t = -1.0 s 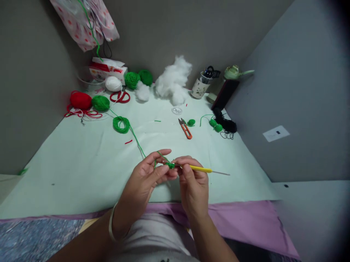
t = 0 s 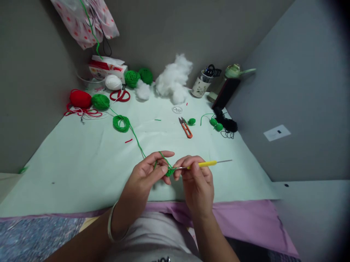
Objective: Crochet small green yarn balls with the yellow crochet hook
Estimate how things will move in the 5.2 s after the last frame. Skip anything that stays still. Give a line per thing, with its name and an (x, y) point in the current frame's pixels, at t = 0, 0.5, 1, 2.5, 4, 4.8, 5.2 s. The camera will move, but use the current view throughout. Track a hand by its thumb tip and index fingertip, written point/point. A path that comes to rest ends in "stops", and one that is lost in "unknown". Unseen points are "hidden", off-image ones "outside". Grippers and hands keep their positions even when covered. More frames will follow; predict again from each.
yellow crochet hook: (203, 164) (217, 186) (195, 213) (200, 172) (208, 172) (205, 170) (204, 165)
left hand: (169, 164)/(173, 156) (169, 167)/(173, 158) (173, 171)/(170, 155) (173, 168)/(172, 155) (170, 162)/(166, 166) (171, 169)/(169, 153) (168, 165)/(170, 155)
right hand: (195, 161)/(186, 168) (193, 178)/(182, 178) (176, 182)/(168, 178) (182, 168)/(176, 166) (190, 166)/(182, 167) (187, 164)/(181, 165) (191, 162)/(183, 166)

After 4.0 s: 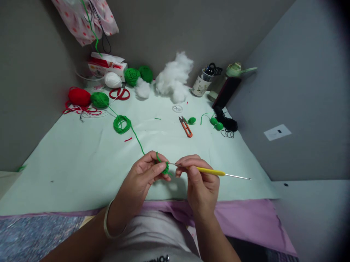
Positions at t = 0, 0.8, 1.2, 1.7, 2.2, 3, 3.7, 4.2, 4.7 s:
yellow crochet hook: (209, 171) (206, 169) (205, 164) (215, 182) (213, 197) (201, 185) (203, 173) (210, 170) (206, 203)
left hand: (170, 161)/(166, 165) (171, 168)/(169, 152) (168, 164)/(170, 154) (167, 166)/(168, 155) (167, 167)/(165, 148) (173, 170)/(171, 154) (168, 166)/(168, 153) (167, 166)/(169, 160) (171, 171)/(169, 156)
right hand: (191, 166)/(182, 166) (188, 163)/(181, 164) (192, 161)/(183, 165) (192, 174)/(181, 176) (187, 186)/(178, 178) (176, 173)/(169, 169) (184, 167)/(177, 168) (194, 167)/(185, 170) (181, 185)/(171, 179)

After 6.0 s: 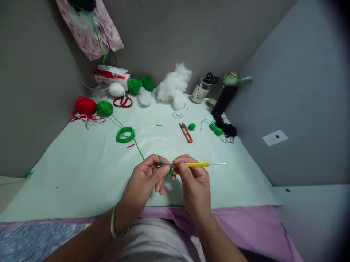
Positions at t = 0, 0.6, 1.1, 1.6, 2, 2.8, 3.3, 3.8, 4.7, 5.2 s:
yellow crochet hook: (196, 164) (185, 144) (173, 148) (164, 146) (163, 146) (158, 153) (153, 154) (149, 160) (165, 148) (162, 156)
small green crochet piece: (171, 170) (165, 143) (160, 139) (160, 136) (160, 137) (161, 136) (158, 135) (156, 142) (158, 136) (157, 142)
left hand: (172, 163)/(169, 166) (171, 137)/(164, 140) (164, 132)/(161, 136) (164, 129)/(162, 135) (160, 132)/(162, 136) (164, 139)/(163, 140) (163, 140)/(159, 142) (157, 147)/(154, 145) (162, 139)/(160, 138) (158, 147)/(157, 143)

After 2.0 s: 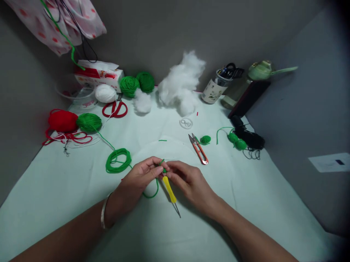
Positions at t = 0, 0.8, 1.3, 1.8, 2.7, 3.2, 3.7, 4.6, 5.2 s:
yellow crochet hook: (170, 190) (163, 208) (156, 208) (150, 215) (173, 195) (169, 205) (165, 203) (174, 190) (172, 196)
small green crochet piece: (165, 171) (167, 177) (162, 173) (159, 179) (161, 173) (160, 179) (159, 174) stops
left hand: (165, 166)/(167, 169) (171, 179)/(169, 179) (169, 180)/(164, 182) (161, 185)/(157, 186) (168, 177)/(165, 173) (163, 183)/(161, 183) (161, 179)/(162, 177) (164, 177)/(162, 172) (165, 175)/(157, 170)
right hand: (167, 175)/(163, 171) (172, 174)/(175, 181) (170, 171)/(174, 180) (169, 178)/(175, 187) (171, 162)/(176, 171) (166, 174)/(176, 182) (171, 173)/(169, 168) (171, 176)/(170, 178) (170, 178)/(168, 183)

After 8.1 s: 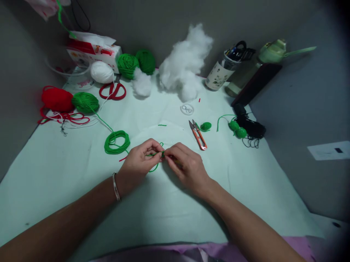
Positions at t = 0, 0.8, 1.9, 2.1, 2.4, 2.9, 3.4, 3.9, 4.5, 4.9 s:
right hand: (169, 156)/(164, 159) (165, 155)/(167, 156) (168, 157)/(167, 159) (168, 157)/(166, 159) (168, 156)/(166, 156) (168, 155)/(165, 158) (169, 152)/(170, 154) (166, 160)/(162, 164) (166, 156)/(163, 161) (167, 153)/(166, 157)

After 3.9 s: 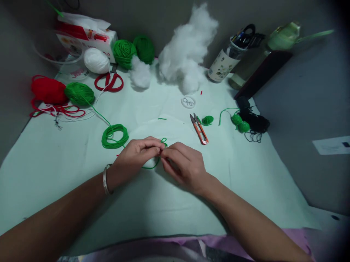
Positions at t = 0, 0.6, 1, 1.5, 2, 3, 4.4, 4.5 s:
right hand: (165, 155)/(162, 159) (166, 150)/(163, 156) (167, 147)/(166, 152) (168, 148)/(165, 153) (168, 149)/(164, 153) (166, 152)/(166, 157) (170, 153)/(170, 156) (170, 153)/(170, 156)

